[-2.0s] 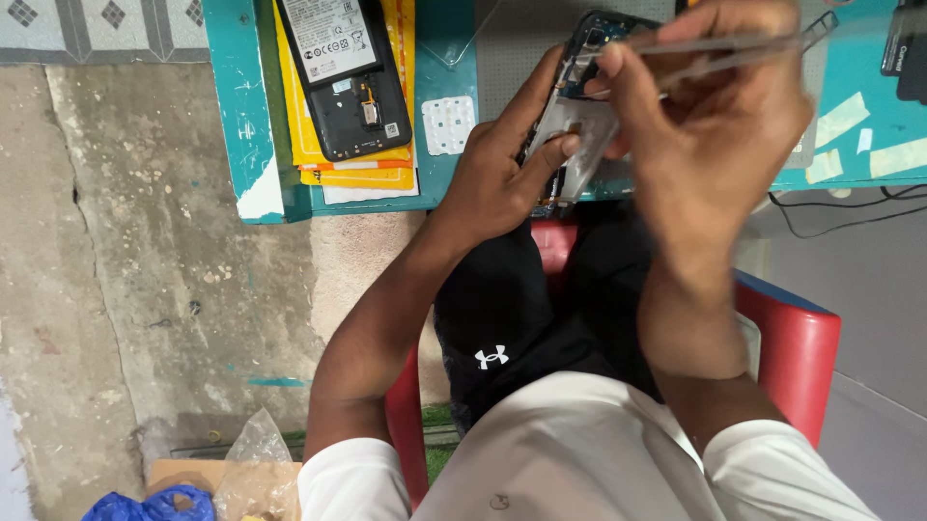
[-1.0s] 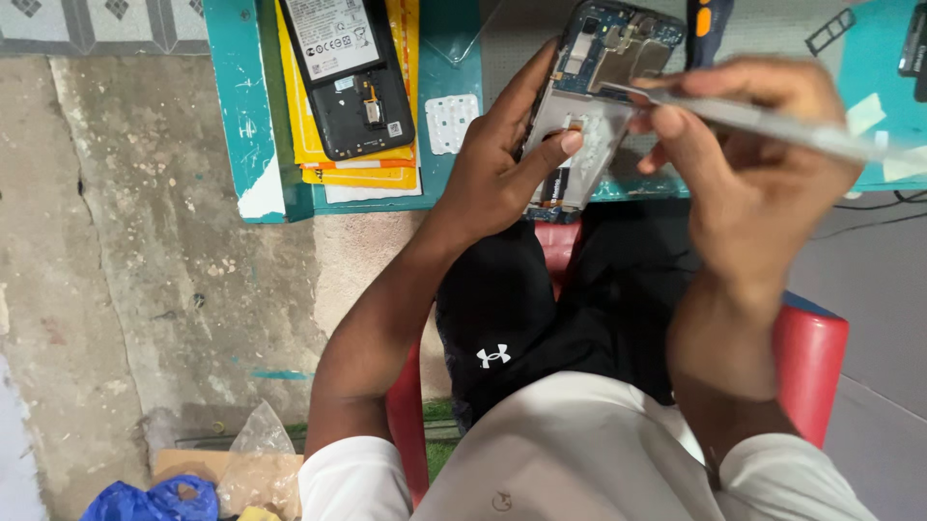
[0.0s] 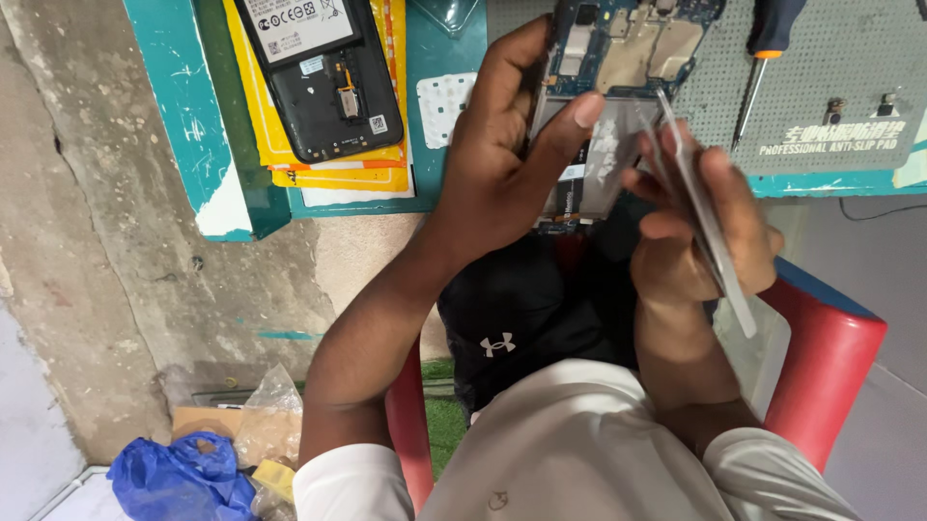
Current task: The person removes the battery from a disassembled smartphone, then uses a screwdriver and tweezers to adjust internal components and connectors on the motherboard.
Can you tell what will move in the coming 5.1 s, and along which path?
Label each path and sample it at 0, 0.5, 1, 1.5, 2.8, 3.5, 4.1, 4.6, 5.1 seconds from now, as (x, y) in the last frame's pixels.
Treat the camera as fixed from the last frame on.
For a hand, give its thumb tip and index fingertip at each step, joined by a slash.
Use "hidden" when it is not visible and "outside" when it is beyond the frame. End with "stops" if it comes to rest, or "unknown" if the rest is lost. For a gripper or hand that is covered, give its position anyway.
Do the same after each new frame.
opened smartphone with exposed motherboard: (605, 101) (596, 98) (647, 66) (627, 78) (644, 49) (647, 55) (654, 55) (647, 54) (637, 53)
metal tweezers: (702, 210) (844, 158) outside outside (784, 136) (752, 150) (815, 128) (791, 144) (733, 147)
dark blue and orange screwdriver: (765, 46) (874, 47) hidden hidden outside stops
left hand: (582, 116)/(571, 36) (584, 75)/(566, 10) (644, 9)/outside (623, 43)/outside (631, 44)/outside (633, 48)/outside (637, 52)/outside (631, 52)/outside (622, 46)/outside
right hand: (672, 209)/(722, 145) (829, 93)/(843, 64) outside outside (722, 131)/(773, 74) (714, 123)/(740, 90) (765, 97)/(787, 59) (731, 101)/(759, 55) (705, 113)/(725, 82)

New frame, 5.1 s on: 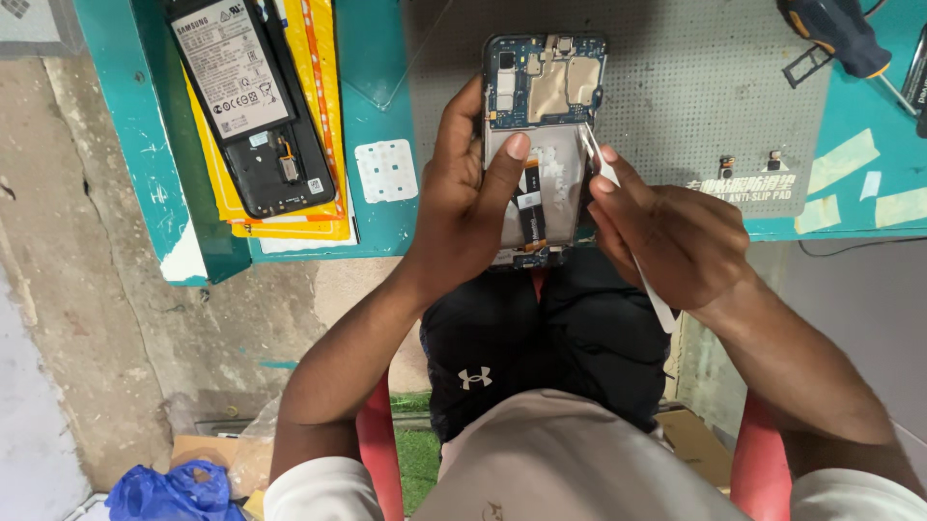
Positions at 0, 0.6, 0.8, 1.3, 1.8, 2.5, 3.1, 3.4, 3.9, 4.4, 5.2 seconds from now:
opened smartphone with exposed motherboard: (539, 148) (538, 147) (538, 146) (538, 150) (542, 149) (551, 152) (553, 154) stops
metal tweezers: (626, 224) (606, 214) (605, 214) (604, 218) (669, 219) (662, 215) (656, 219) (654, 222) (654, 222) (648, 225) (646, 231)
left hand: (521, 145)/(503, 82) (519, 140)/(505, 78) (519, 138)/(505, 76) (519, 138)/(505, 77) (521, 145)/(505, 81) (525, 156)/(513, 91) (525, 158)/(515, 95) (528, 159)/(519, 97) (532, 163)/(522, 98) stops
right hand: (608, 193)/(607, 174) (595, 192)/(585, 180) (595, 192)/(580, 180) (589, 219)/(579, 213) (610, 228)/(643, 187) (623, 201)/(641, 191) (609, 212)/(629, 194) (612, 219)/(629, 198) (610, 224)/(633, 201) (608, 217)/(625, 207) (601, 221)/(617, 211)

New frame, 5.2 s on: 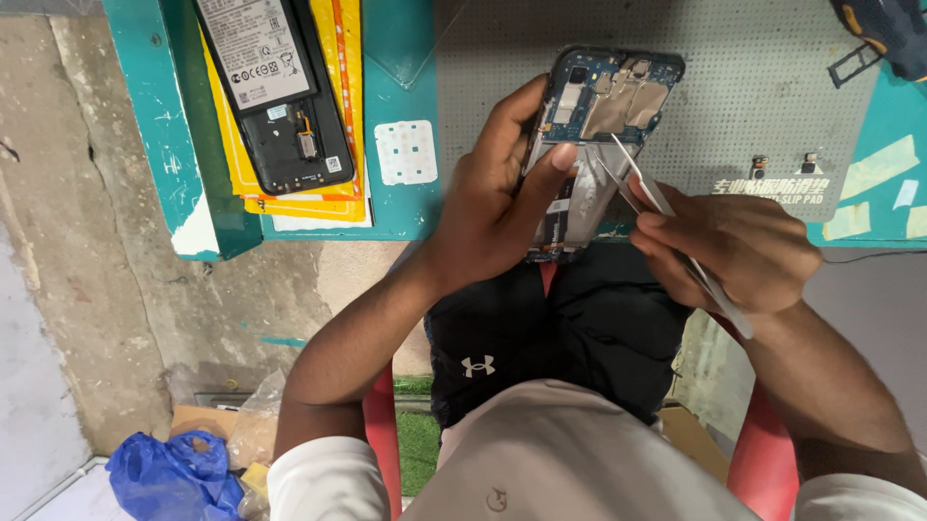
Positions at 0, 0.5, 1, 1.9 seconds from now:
metal tweezers: (678, 234) (700, 232) (698, 254) (687, 251)
right hand: (629, 221)/(648, 212) (659, 218)/(674, 197) (656, 234)/(671, 216) (643, 229)/(657, 224)

